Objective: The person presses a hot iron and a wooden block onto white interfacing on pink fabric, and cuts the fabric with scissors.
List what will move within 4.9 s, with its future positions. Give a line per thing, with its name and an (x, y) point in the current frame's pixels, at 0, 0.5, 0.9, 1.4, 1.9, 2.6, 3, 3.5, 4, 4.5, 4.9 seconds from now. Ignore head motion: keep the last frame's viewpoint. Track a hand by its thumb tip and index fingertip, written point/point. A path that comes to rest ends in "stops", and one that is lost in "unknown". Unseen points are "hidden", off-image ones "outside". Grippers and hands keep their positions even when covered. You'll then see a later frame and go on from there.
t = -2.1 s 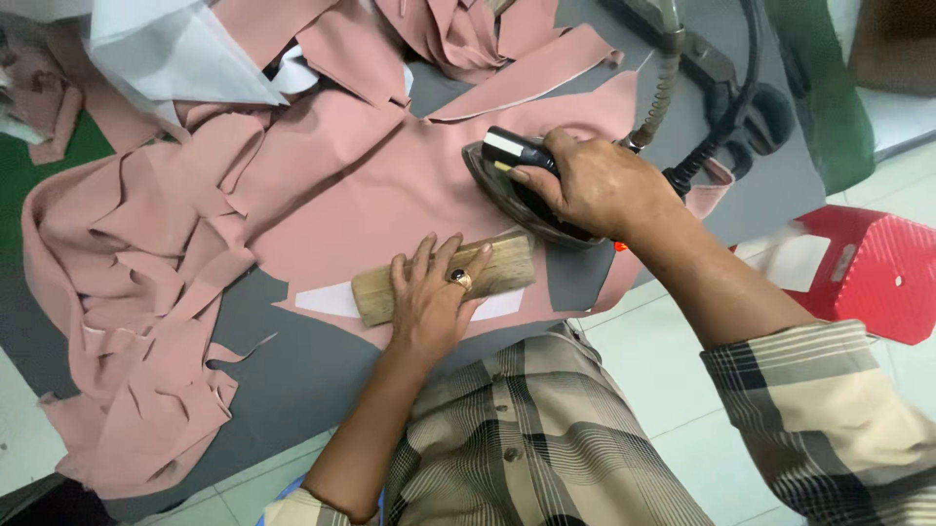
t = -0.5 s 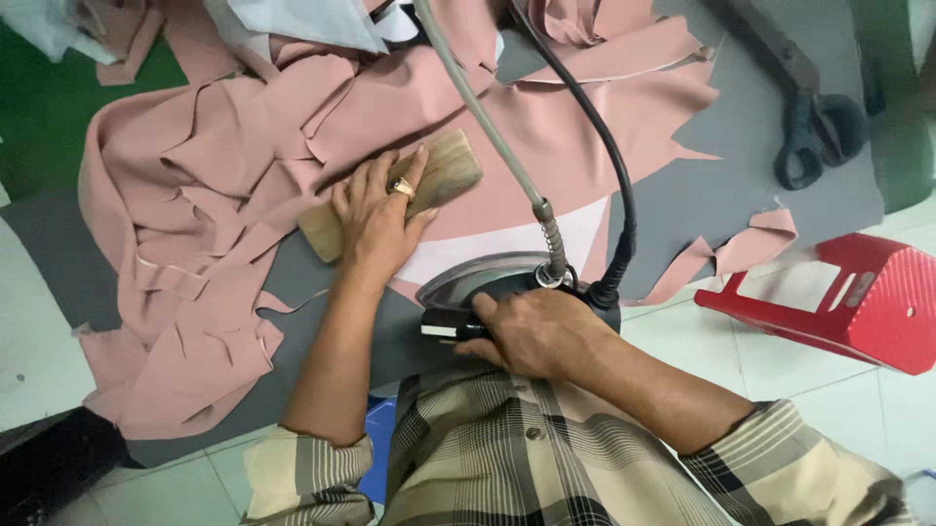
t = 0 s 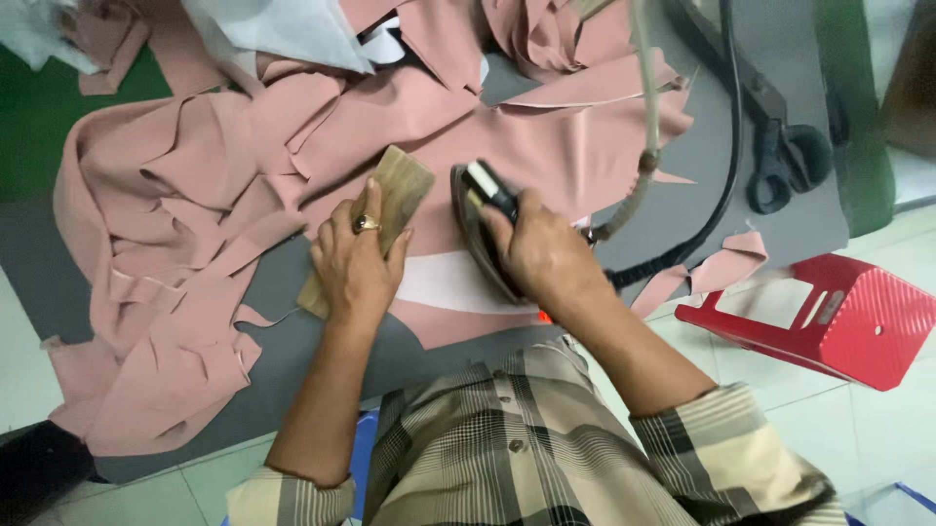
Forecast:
black steam iron: (512, 241) (636, 193) (541, 249) (432, 263) (368, 262) (458, 326) (537, 332) (609, 369) (654, 357) (459, 296) (505, 280)
wooden pressing block: (366, 231) (370, 229) (364, 221) (282, 286) (262, 311) (321, 303) (356, 294) (451, 296) (495, 302) (315, 287) (315, 286)
left hand: (410, 236)/(373, 182) (412, 232)/(376, 180) (409, 230)/(375, 174) (323, 280)/(257, 250) (301, 304)/(230, 283) (365, 313)/(337, 256) (389, 322)/(408, 276) (473, 330)/(506, 287) (510, 327)/(533, 295) (359, 289)/(331, 236) (360, 287)/(328, 237)
right hand: (486, 218)/(522, 223) (651, 133)/(675, 157) (510, 279)/(535, 263) (391, 302)/(426, 272) (312, 295)/(357, 264) (421, 359)/(457, 335) (515, 360)/(548, 348) (612, 375)/(633, 380) (675, 343)/(684, 356) (412, 323)/(450, 309) (482, 264)/(522, 262)

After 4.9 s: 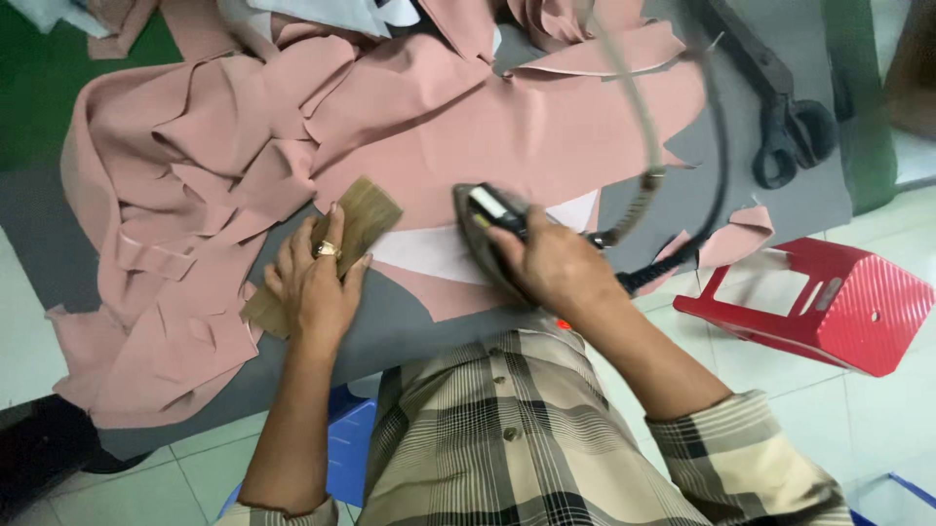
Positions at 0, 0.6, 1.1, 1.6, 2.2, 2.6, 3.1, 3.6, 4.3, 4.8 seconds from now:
black steam iron: (515, 248) (587, 227) (582, 219) (631, 191) (460, 244) (397, 241) (439, 263) (576, 231) (829, 164) outside
wooden pressing block: (323, 257) (389, 263) (446, 268) (412, 272) (290, 294) (278, 301) (284, 304) (375, 269) (571, 215) (530, 231)
left hand: (367, 260)/(337, 208) (421, 287)/(428, 233) (473, 299)/(494, 262) (448, 276)/(425, 226) (326, 275)/(262, 256) (313, 279)/(248, 264) (318, 282)/(250, 266) (414, 275)/(400, 224) (605, 230)/(617, 181) (564, 238)/(556, 179)
right hand: (493, 231)/(530, 232) (584, 191)/(613, 213) (585, 197)/(613, 213) (634, 194)/(657, 178) (444, 266)/(478, 239) (375, 257)/(416, 228) (408, 305)/(441, 271) (561, 246)/(594, 229) (795, 181)/(817, 158) outside

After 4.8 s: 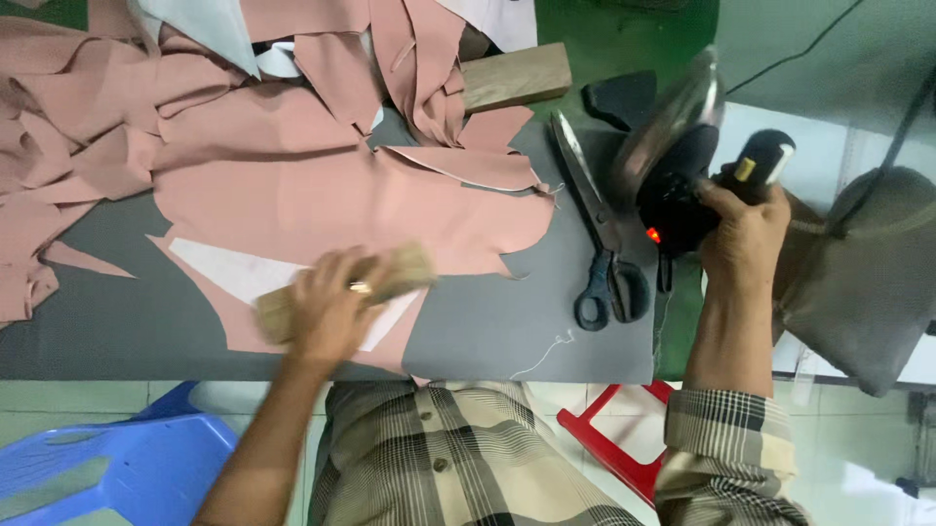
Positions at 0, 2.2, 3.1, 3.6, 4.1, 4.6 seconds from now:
black steam iron: (687, 164) (638, 81) stops
wooden pressing block: (347, 292) (371, 313) (136, 267) (436, 193) (465, 194) (465, 194)
large blue-handled scissors: (603, 234) (603, 234) (603, 234) (603, 234) (605, 228) (569, 374)
left hand: (383, 310)/(387, 253) (388, 340)/(391, 323) (123, 282)/(78, 254) (283, 283)/(250, 231) (427, 386)/(411, 360) (381, 376)/(384, 371)
right hand: (701, 184)/(727, 176) (485, 243)/(483, 195) (178, 302)/(154, 258) (440, 236)/(459, 190) (609, 312)/(640, 256) (615, 427)/(606, 413)

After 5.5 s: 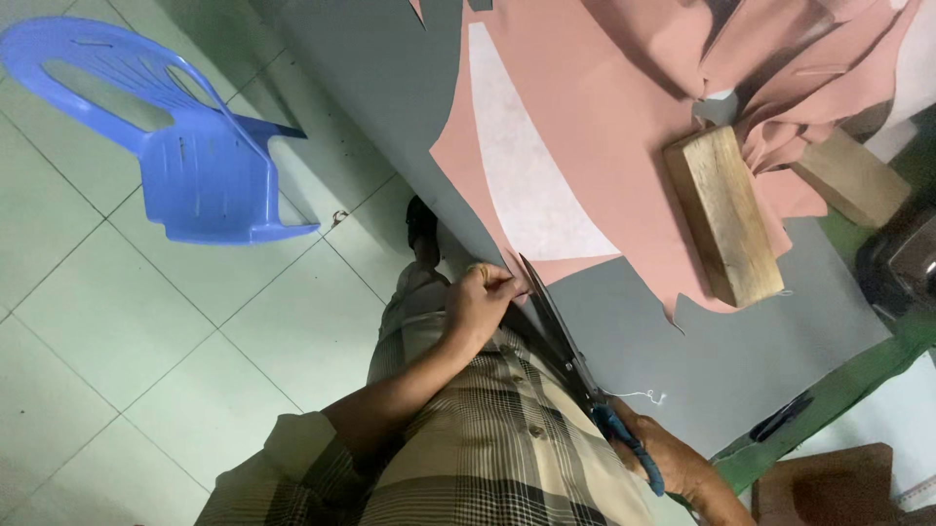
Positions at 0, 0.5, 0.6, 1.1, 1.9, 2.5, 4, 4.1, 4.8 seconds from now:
large blue-handled scissors: (582, 374) (586, 380) (587, 378) (575, 368) (540, 316) (514, 278) (484, 182) (481, 166) (546, 315)
pink fabric offcut strip: (462, 172) (463, 167) (463, 167) (460, 165) (459, 164) (462, 164) (456, 123) (458, 119) hidden
left hand: (518, 279)/(522, 286) (516, 267)/(512, 263) (514, 266)/(510, 262) (519, 279)/(508, 268) (489, 276)/(480, 279) (478, 277)/(470, 279) (443, 163)/(435, 171) (444, 164)/(436, 170) outside
right hand: (610, 438)/(590, 400) (620, 450)/(591, 425) (616, 447)/(589, 420) (598, 430)/(593, 421) (547, 381)/(551, 378) (512, 339)/(514, 332) (472, 239)/(467, 227) (466, 223)/(462, 208) (538, 374)/(541, 370)

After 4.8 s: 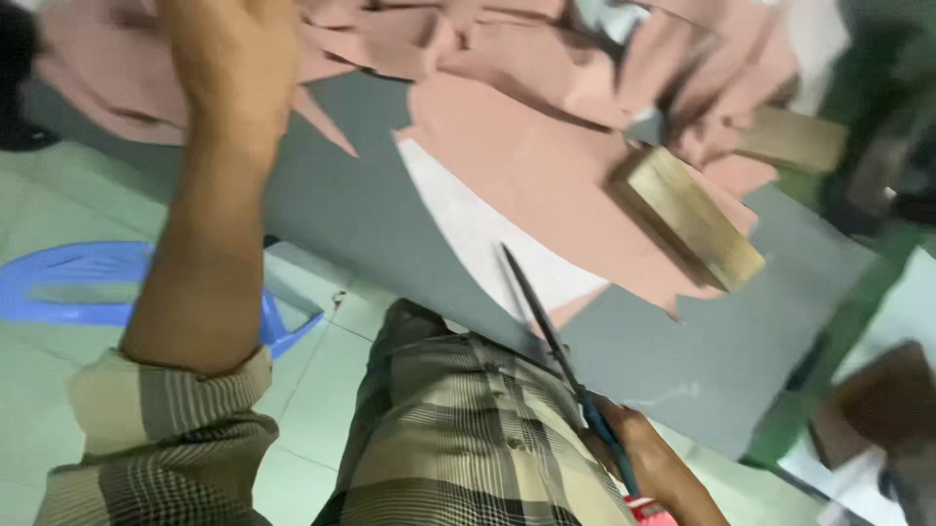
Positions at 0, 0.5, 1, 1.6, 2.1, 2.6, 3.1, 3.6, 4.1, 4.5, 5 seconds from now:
large blue-handled scissors: (566, 368) (689, 385) (685, 325) (664, 314) (635, 301) (598, 286) (565, 264) (528, 238) (512, 223) (557, 225) (568, 201)
white interfacing piece on pink fabric: (490, 245) (490, 245) (490, 245) (490, 245) (490, 245) (490, 245) (490, 245) (490, 245) (490, 245) (504, 265) (503, 278)
left hand: (327, 57)/(295, 40) (565, 322)/(519, 262) (565, 322)/(518, 263) (568, 325)/(517, 263) (566, 325)/(515, 263) (493, 248)/(437, 180) (491, 247)/(434, 179) (490, 250)/(434, 179) (490, 251)/(433, 180) (471, 279)/(452, 211) (464, 295)/(451, 234)
right hand: (580, 431)/(581, 423) (729, 456)/(710, 420) (745, 372)/(713, 339) (720, 361)/(701, 339) (680, 354)/(663, 334) (639, 343)/(635, 328) (608, 320)/(605, 304) (565, 302)/(561, 276) (548, 286)/(545, 256) (603, 263)/(592, 257) (631, 239)/(596, 200)

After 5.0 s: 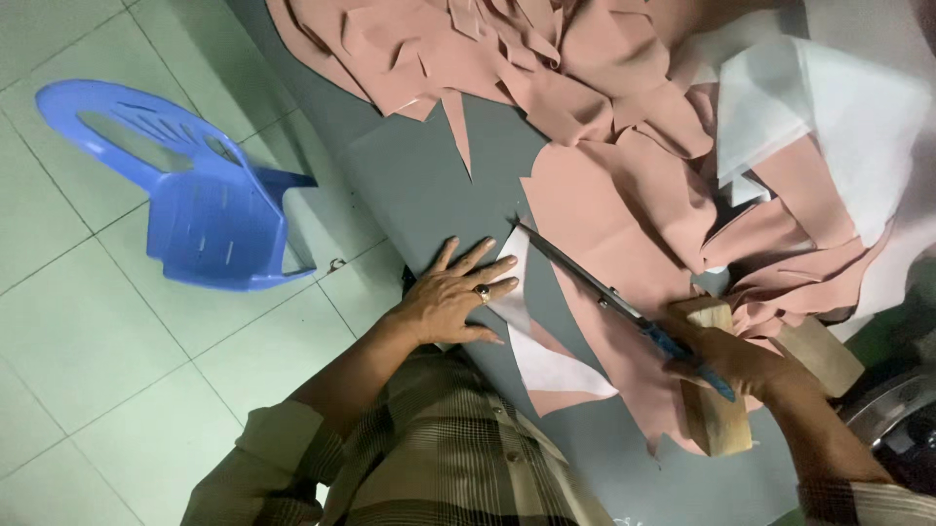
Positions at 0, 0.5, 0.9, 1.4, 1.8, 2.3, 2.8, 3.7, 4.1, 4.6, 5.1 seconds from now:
large blue-handled scissors: (622, 307) (656, 357) (603, 464) (498, 443) (400, 421) (432, 374) (432, 374) (466, 365) (481, 363) (501, 361) (560, 468)
white interfacing piece on pink fabric: (538, 343) (525, 301) (499, 233) (527, 275) (520, 272) (513, 262) stops
left hand: (498, 340)/(514, 281) (509, 285)/(496, 222) (533, 324)/(560, 285) (499, 305)/(547, 285) (460, 314)/(515, 277) (510, 331)/(527, 333) (517, 332)/(519, 335) (513, 331)/(514, 333) (512, 333)/(514, 333) (512, 335)/(517, 334) (531, 330)/(545, 325)
right hand: (662, 370)/(645, 319) (649, 427)/(648, 396) outside/(583, 511) (451, 480)/(455, 463) (343, 442)/(341, 440) (374, 381)/(384, 370) (372, 389)/(373, 390) (406, 373)/(415, 368) (421, 370)/(429, 369) (442, 369)/(446, 369) (516, 444)/(503, 450)

